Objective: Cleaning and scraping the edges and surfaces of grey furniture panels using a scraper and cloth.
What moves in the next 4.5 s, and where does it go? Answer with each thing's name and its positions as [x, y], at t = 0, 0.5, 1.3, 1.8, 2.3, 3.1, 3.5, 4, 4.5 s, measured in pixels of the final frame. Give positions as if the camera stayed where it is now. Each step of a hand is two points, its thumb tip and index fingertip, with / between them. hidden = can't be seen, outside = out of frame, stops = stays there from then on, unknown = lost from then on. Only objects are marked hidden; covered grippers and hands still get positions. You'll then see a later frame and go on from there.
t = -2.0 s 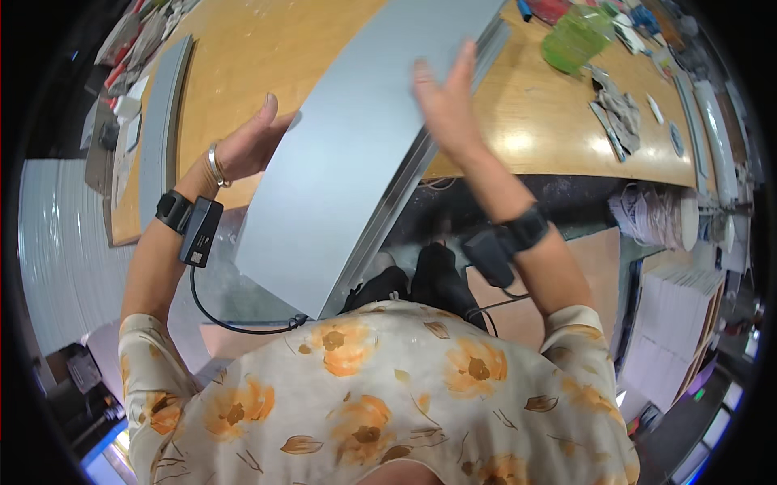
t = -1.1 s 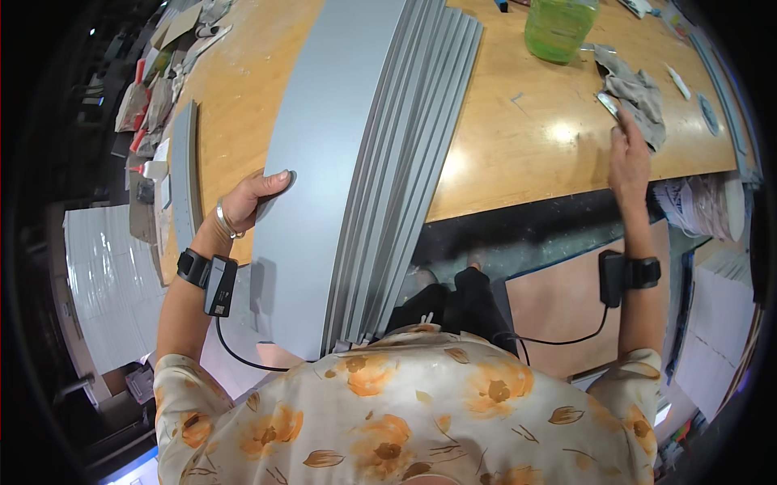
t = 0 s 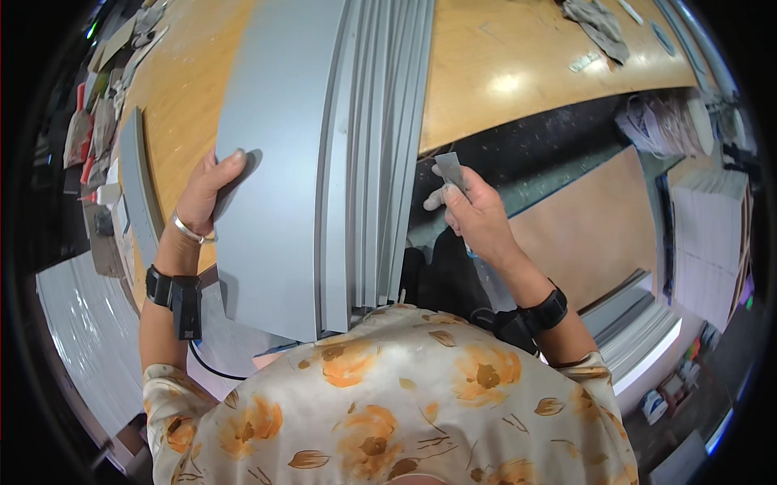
stack of grey furniture panels: [318, 158] [315, 165] [311, 174] [315, 177] [318, 181] [317, 167] [323, 106] [319, 105] [321, 91]
metal scraper with blue handle: [455, 184] [421, 206] [410, 204] [423, 196] [412, 196] [408, 208] [409, 131] [307, 145] [376, 80]
left hand: [232, 145]/[247, 144] [228, 169]/[257, 175] [230, 172]/[258, 181] [234, 172]/[262, 183] [239, 176]/[268, 192] [242, 170]/[272, 186] [228, 156]/[260, 149] [223, 137]/[254, 143] [255, 135]/[259, 113]
right hand: [449, 187]/[434, 173] [422, 216]/[423, 185] [421, 223]/[418, 188] [443, 221]/[433, 185] [439, 230]/[418, 198] [436, 232]/[418, 207] [383, 184]/[390, 114] [346, 199]/[321, 137] [428, 138]/[403, 85]

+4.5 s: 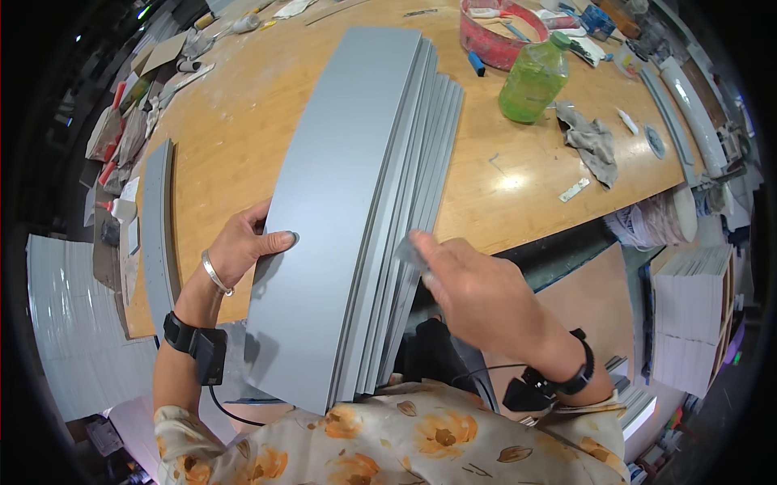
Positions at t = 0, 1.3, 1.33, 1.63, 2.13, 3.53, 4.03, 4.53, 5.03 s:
stack of grey furniture panels: [352, 206] [345, 227] [343, 232] [346, 236] [344, 236] [344, 238] [354, 208] [347, 199] [350, 199]
metal scraper with blue handle: [412, 255] [437, 234] [434, 247] [410, 275] [402, 280] [395, 287] [446, 211] [424, 187] [464, 180]
left hand: [295, 238]/[294, 208] [298, 227]/[293, 206] [297, 226]/[292, 206] [301, 226]/[297, 207] [306, 223]/[301, 202] [307, 225]/[301, 201] [305, 229]/[300, 201] stops
right hand: [435, 280]/[423, 233] [437, 244]/[424, 213] [433, 254]/[421, 222] [420, 294]/[408, 257] [414, 306]/[408, 266] [425, 319]/[399, 288] [450, 233]/[440, 199] [430, 208]/[426, 174] [466, 197]/[460, 170]

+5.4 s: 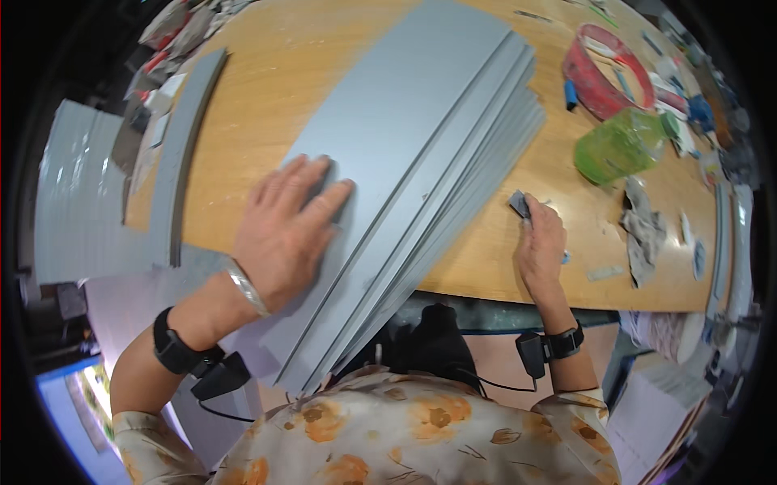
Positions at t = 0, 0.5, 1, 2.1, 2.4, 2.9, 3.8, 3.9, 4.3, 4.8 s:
stack of grey furniture panels: [395, 182] [396, 166] [421, 160] [412, 156] [403, 161] [391, 179] [387, 182] [387, 182] [407, 171] [400, 150]
metal scraper with blue handle: [522, 207] [508, 213] [506, 211] [537, 227] stops
small white glue bottle: [686, 228] [686, 228] [686, 228] [685, 220] [566, 209] [496, 182] [486, 178] [487, 179] [566, 190] [668, 216]
left hand: [319, 228]/[346, 181] [387, 236]/[414, 195] [383, 230]/[411, 193] [372, 233]/[387, 202] [343, 200]/[290, 135] [357, 199]/[303, 135] [362, 204]/[305, 134] [361, 202]/[304, 135] [348, 204]/[303, 134] [326, 202]/[277, 138]
right hand: [527, 225]/[528, 198] [516, 226]/[515, 203] [516, 223]/[518, 203] [684, 225]/[690, 220] [577, 223]/[575, 194] [497, 193]/[498, 170] [496, 189]/[486, 163] [498, 191]/[490, 164] [566, 206]/[559, 176] [658, 222]/[657, 216]

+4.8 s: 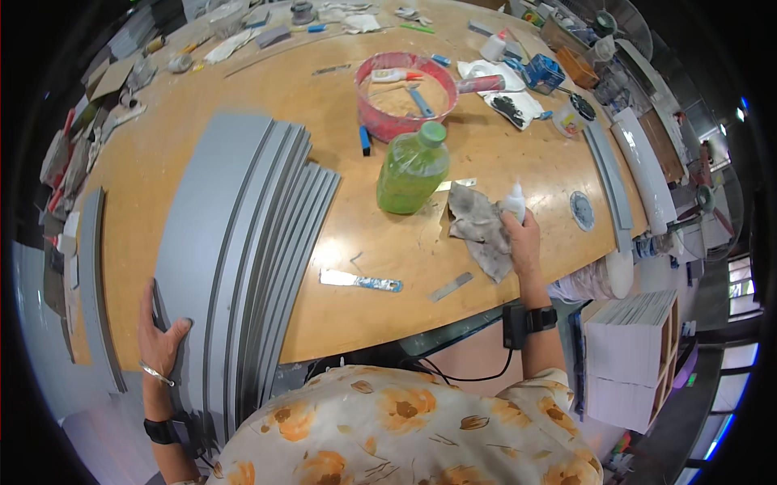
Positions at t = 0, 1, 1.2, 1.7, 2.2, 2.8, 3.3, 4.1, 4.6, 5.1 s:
stack of grey furniture panels: [231, 261] [231, 264] [239, 265] [222, 290] [216, 291] [218, 286] [227, 287] [225, 291] [236, 290] [231, 293]
metal scraper with blue handle: [362, 281] [362, 281] [362, 281] [362, 281] [362, 281] [362, 281] [362, 281] [362, 281] [365, 272] [313, 295]
small white glue bottle: [516, 202] [542, 220] stops
grey cloth rag: [481, 228] [481, 228] [472, 214] [298, 306] [254, 312] [267, 315] [456, 261] [470, 253] stops
left hand: [190, 322]/[149, 280] [191, 327]/[150, 286] [193, 321]/[155, 278] [202, 316]/[160, 278] [205, 313]/[163, 274] [207, 314]/[164, 274] [204, 316]/[160, 277] [200, 314]/[160, 277] [196, 310]/[159, 265] [201, 308]/[179, 270]
right hand: [506, 214]/[505, 207] [518, 231]/[530, 218] [475, 218]/[482, 198] [338, 274]/[310, 262] [267, 299]/[239, 298] [277, 303]/[250, 305] [465, 228]/[457, 218] [399, 260]/[384, 237] [367, 285]/[363, 264] [321, 304]/[315, 281]

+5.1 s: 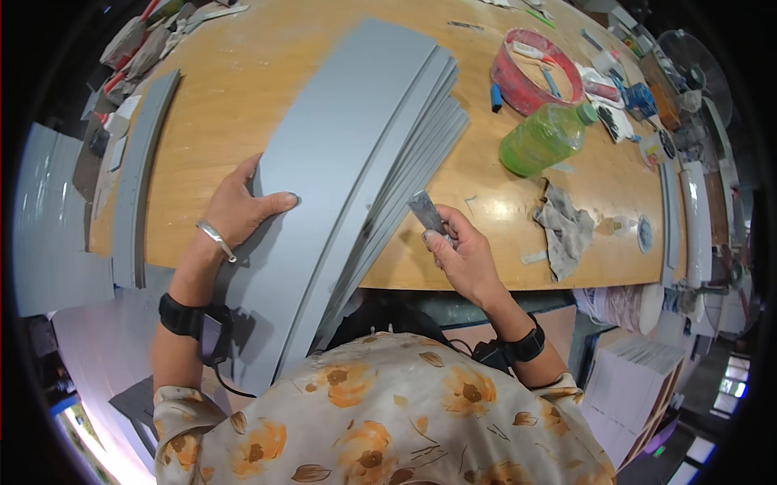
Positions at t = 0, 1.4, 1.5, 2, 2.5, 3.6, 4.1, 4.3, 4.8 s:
metal scraper with blue handle: [430, 218] [345, 247] [344, 268] [357, 193] [338, 211] [383, 230] [360, 218] [375, 219] [316, 204]
right hand: [434, 230]/[430, 207] [392, 254]/[370, 214] [386, 272]/[362, 234] [407, 202]/[388, 173] [405, 224]/[371, 191] [402, 239]/[392, 204] [390, 246]/[382, 208] [412, 248]/[405, 213] [404, 234]/[393, 204]

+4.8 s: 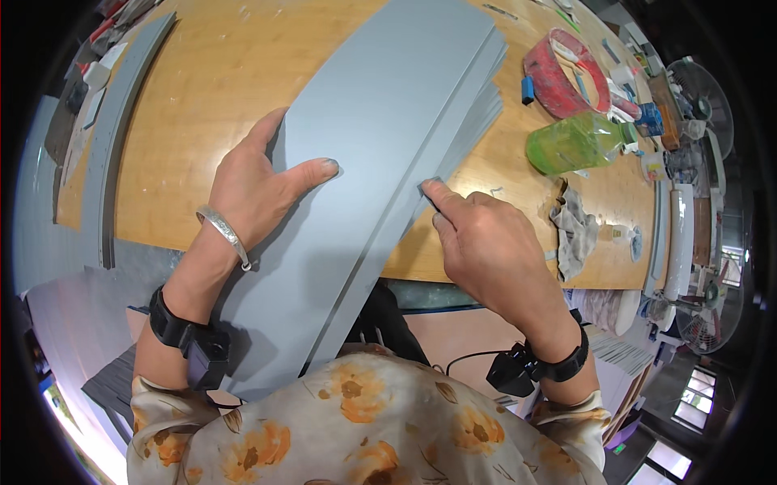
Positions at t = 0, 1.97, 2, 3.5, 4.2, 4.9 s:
metal scraper with blue handle: [433, 188] [384, 258] [391, 261] [435, 194] [440, 188] [446, 193]
right hand: [454, 225]/[441, 188] [431, 248]/[410, 209] [431, 258]/[408, 222] [445, 236]/[436, 191] [453, 232]/[435, 189] [460, 213]/[452, 189]

